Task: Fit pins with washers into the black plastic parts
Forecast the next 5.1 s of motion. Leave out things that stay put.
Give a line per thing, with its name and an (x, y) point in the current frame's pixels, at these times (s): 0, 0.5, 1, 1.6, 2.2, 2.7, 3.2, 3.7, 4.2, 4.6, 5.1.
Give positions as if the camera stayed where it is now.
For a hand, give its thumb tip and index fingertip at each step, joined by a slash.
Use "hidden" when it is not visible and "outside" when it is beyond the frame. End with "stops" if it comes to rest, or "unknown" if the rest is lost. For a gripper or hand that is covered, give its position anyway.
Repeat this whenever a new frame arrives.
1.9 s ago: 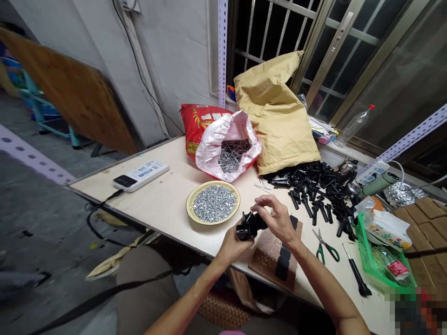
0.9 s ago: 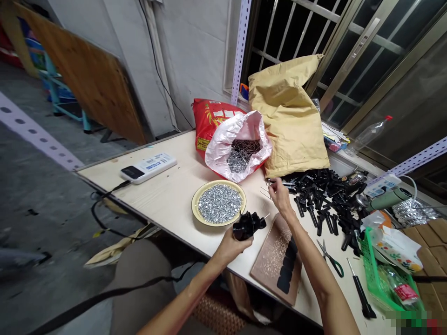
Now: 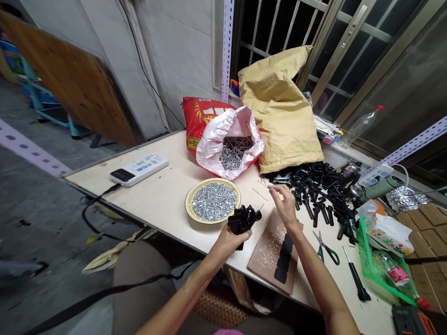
bunch of black plastic parts: (243, 221) (240, 220) (252, 221) (266, 228) (278, 219) (254, 209) (253, 218) (242, 218) (251, 218) (233, 213) (234, 210)
small bunch of black plastic parts: hidden hidden hidden hidden hidden (297, 219) (297, 221) (288, 219) (282, 217) stops
left hand: (251, 230)/(248, 226) (244, 231)/(242, 227) (250, 234)/(254, 221) (281, 245)/(274, 236) (280, 224)/(274, 225) (271, 211)/(264, 208) (272, 218)/(265, 218) (266, 218)/(261, 221) (266, 222)/(259, 223) (251, 209)/(245, 211) (257, 210)/(252, 208)
right hand: (267, 192)/(262, 192) (268, 190)/(264, 190) (265, 207)/(261, 211) (283, 232)/(271, 220) (279, 216)/(271, 219) (289, 215)/(282, 210) (288, 216)/(282, 212) (280, 214)/(275, 211) (275, 213)/(269, 214) (276, 212)/(271, 214) (279, 213)/(273, 213)

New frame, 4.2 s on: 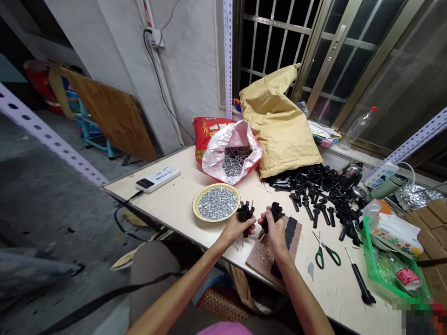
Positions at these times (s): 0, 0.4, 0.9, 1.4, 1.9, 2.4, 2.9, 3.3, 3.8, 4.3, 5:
bunch of black plastic parts: (245, 215) (229, 210) (228, 206) (232, 213) (234, 215) (250, 210) hidden hidden hidden hidden hidden
small bunch of black plastic parts: (275, 214) (276, 215) (277, 217) (278, 216) (278, 216) (276, 218) (265, 214) (269, 213) hidden hidden hidden
left hand: (259, 217)/(254, 220) (244, 206)/(240, 208) (248, 206)/(245, 205) (249, 210)/(249, 209) (251, 214)/(250, 211) (254, 217)/(252, 212) (257, 226)/(256, 233) (253, 227)/(253, 220) (241, 222)/(244, 226) (204, 204)/(210, 208) (203, 203)/(210, 205)
right hand: (266, 209)/(263, 212) (268, 209)/(265, 212) (271, 210)/(268, 211) (270, 211)/(267, 212) (271, 211)/(268, 212) (272, 209)/(271, 214) (264, 202)/(262, 209) (271, 201)/(263, 211) (246, 227)/(239, 221) (248, 223)/(245, 225) (247, 216)/(241, 215)

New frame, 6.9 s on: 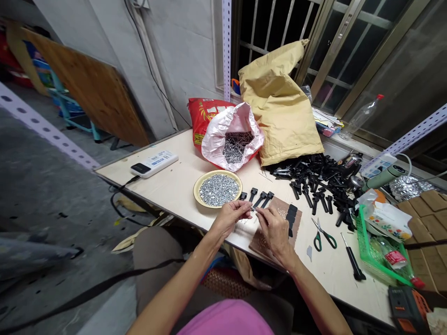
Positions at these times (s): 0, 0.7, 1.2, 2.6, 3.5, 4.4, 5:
black plastic part with pin: (264, 219) (279, 229) (281, 230) (308, 233) (280, 320) hidden hidden
black plastic part with pin: (260, 199) (260, 199) (260, 199) (260, 199) (260, 199) (273, 228) (266, 218)
left hand: (254, 204)/(251, 206) (266, 213)/(262, 214) (268, 216)/(263, 216) (268, 227)/(273, 220) (256, 217)/(257, 216) (231, 200)/(234, 203) (221, 192)/(223, 198)
right hand: (259, 213)/(254, 210) (268, 218)/(267, 222) (268, 220)/(267, 222) (295, 224)/(289, 231) (269, 279)/(270, 285) (264, 227)/(257, 222) (258, 214)/(250, 210)

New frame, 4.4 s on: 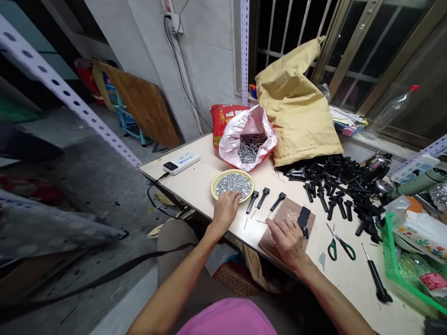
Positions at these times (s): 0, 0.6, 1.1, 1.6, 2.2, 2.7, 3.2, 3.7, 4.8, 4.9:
black plastic part with pin: (283, 230) (276, 220) (263, 204) (265, 206) (270, 210) (276, 218) (280, 222) (284, 227) (287, 237) (288, 235)
left hand: (242, 198)/(245, 201) (234, 191)/(236, 196) (240, 189)/(243, 190) (242, 187)/(243, 190) (249, 189)/(249, 194) (261, 199)/(257, 201) (268, 202)/(267, 204) (273, 210)/(270, 213) (282, 222)/(277, 227) (283, 222)/(278, 226)
right hand: (272, 227)/(265, 222) (266, 213)/(259, 209) (250, 196)/(242, 189) (253, 198)/(244, 190) (258, 201)/(250, 194) (266, 207)/(261, 205) (272, 211)/(268, 210) (275, 217)/(273, 217) (282, 224)/(279, 230) (280, 225)/(279, 229)

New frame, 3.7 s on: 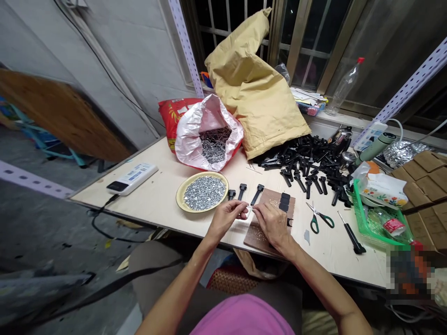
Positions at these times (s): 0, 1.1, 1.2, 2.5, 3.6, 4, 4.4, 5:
black plastic part with pin: (268, 215) (275, 224) (276, 221) (287, 227) (303, 211) (294, 218) (291, 221) (302, 226)
left hand: (249, 204)/(248, 207) (262, 213)/(258, 218) (263, 212)/(259, 217) (270, 214)/(264, 219) (270, 212)/(271, 208) (282, 207)/(280, 210) (279, 208)/(279, 210) (269, 221)/(270, 209)
right hand: (254, 209)/(253, 210) (263, 214)/(261, 220) (261, 216)/(261, 220) (270, 218)/(270, 220) (288, 205)/(286, 207) (286, 214)/(283, 213) (288, 215)/(284, 215) (288, 219)/(286, 225)

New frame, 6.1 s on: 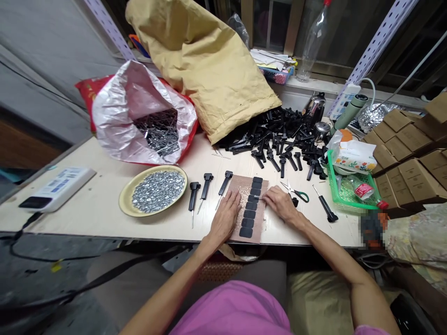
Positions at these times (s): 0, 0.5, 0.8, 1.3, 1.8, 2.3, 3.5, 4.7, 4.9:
black plastic part with pin: (281, 200) (272, 227) (274, 207) (271, 221) hidden hidden hidden hidden hidden
black plastic part with pin: (226, 182) (226, 182) (226, 182) (226, 182) (226, 182) (246, 213) (234, 197) (242, 203) (247, 203)
left hand: (239, 206)/(242, 195) (237, 207)/(242, 195) (235, 207)/(241, 194) (235, 205)/(242, 193) (216, 199)/(216, 200) (205, 214)/(210, 222) (161, 179)/(160, 181) (197, 196)/(202, 197) (208, 196)/(212, 198)
right hand: (262, 203)/(261, 208) (257, 216)/(258, 223) (258, 200)/(258, 208) (251, 222)/(251, 229) (246, 241)/(243, 252) (218, 221)/(202, 219) (196, 199)/(187, 197) (213, 202)/(214, 204) (223, 202)/(223, 208)

